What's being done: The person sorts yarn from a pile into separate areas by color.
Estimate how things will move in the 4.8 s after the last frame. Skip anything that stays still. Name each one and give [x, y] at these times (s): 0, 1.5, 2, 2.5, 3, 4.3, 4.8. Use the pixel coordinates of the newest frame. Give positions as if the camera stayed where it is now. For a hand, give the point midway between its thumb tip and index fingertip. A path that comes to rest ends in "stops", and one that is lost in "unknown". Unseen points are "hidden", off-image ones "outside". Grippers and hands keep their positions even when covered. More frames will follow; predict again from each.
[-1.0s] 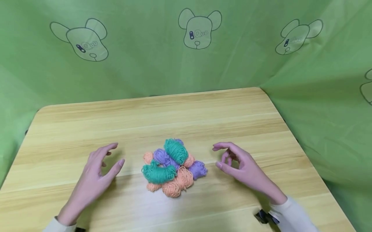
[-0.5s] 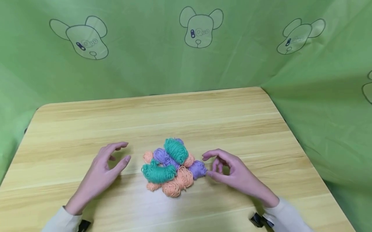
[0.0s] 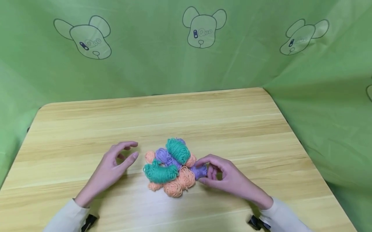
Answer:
thick peach yarn skein: [180, 184] [179, 184] [179, 187] [182, 188] [184, 187] [194, 172] [203, 164]
left hand: [147, 148] [170, 151] [171, 155] stops
right hand: [207, 172] [194, 179] [194, 181] [198, 182] [201, 179] [213, 169] [222, 165]

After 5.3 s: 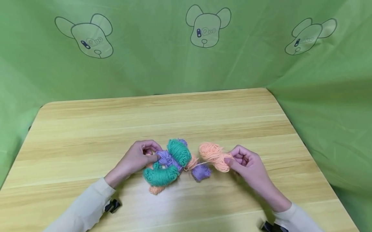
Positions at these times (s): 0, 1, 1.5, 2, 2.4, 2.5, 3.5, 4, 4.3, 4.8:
thick peach yarn skein: [216, 157] [237, 143] [247, 141] [253, 141] [255, 142] [254, 143] [247, 145] stops
left hand: [170, 155] [170, 155] [170, 155] [170, 154] [169, 154] [169, 154] [167, 152] [167, 151] [166, 151] [166, 148]
right hand: [235, 159] [254, 150] [263, 148] [270, 148] [271, 149] [269, 150] [273, 146] [275, 142] [274, 140] [269, 138]

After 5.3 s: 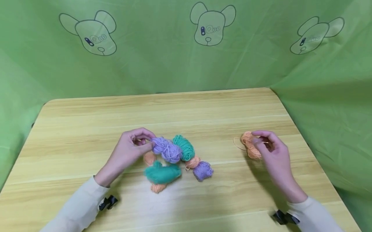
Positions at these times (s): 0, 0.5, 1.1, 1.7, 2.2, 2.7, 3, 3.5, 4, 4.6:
large purple yarn skein: [167, 150] [158, 146] [148, 142] [137, 142] [132, 142] [127, 143] [123, 142] [116, 142] [108, 144] [98, 145]
left hand: [165, 143] [156, 139] [145, 138] [134, 140] [129, 142] [124, 144] [120, 145] [114, 147] [107, 150] [98, 152]
right hand: [261, 136] [249, 136] [236, 135] [220, 139] [204, 140] [188, 142] [176, 146] [164, 150] [155, 153] [155, 157]

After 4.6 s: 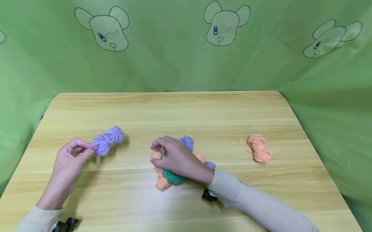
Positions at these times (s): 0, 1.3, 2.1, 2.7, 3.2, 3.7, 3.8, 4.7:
large purple yarn skein: [107, 140] [94, 148] [88, 152] stops
slim peach yarn skein: [160, 171] [160, 172] [159, 173] [160, 171] [161, 169] [163, 163] [164, 161] [171, 153]
left hand: [106, 147] [95, 157] [92, 161] [81, 152] [86, 148] [94, 149] [98, 148] [117, 143]
right hand: [162, 155] [166, 156] [167, 157] [170, 154] [171, 153] [174, 146] [175, 145] [183, 136]

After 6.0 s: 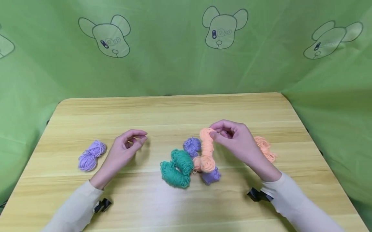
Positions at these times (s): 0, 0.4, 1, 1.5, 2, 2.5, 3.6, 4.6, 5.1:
slim peach yarn skein: [207, 150] [215, 151] [224, 151] [234, 151] [241, 152] [247, 152] [257, 153] stops
left hand: [156, 137] [161, 136] [175, 135] [182, 136] [187, 137] [192, 140] [199, 144] stops
right hand: [219, 133] [227, 134] [238, 135] [248, 134] [254, 135] [259, 136] [265, 138] stops

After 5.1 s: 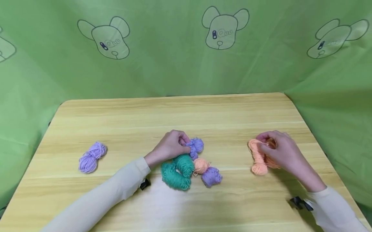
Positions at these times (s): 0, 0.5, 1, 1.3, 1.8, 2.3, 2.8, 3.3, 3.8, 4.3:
small purple yarn bundle: [195, 147] [193, 144] [189, 140] [186, 138] [175, 135] [160, 133] [145, 134] [134, 137] [121, 143] [112, 148]
left hand: [199, 148] [196, 144] [193, 141] [189, 139] [178, 137] [164, 135] [150, 136] [139, 139] [126, 145] [117, 149]
right hand: [265, 141] [266, 139] [265, 136] [258, 136] [250, 136] [240, 139] [231, 145] [222, 151] [216, 157] [211, 163]

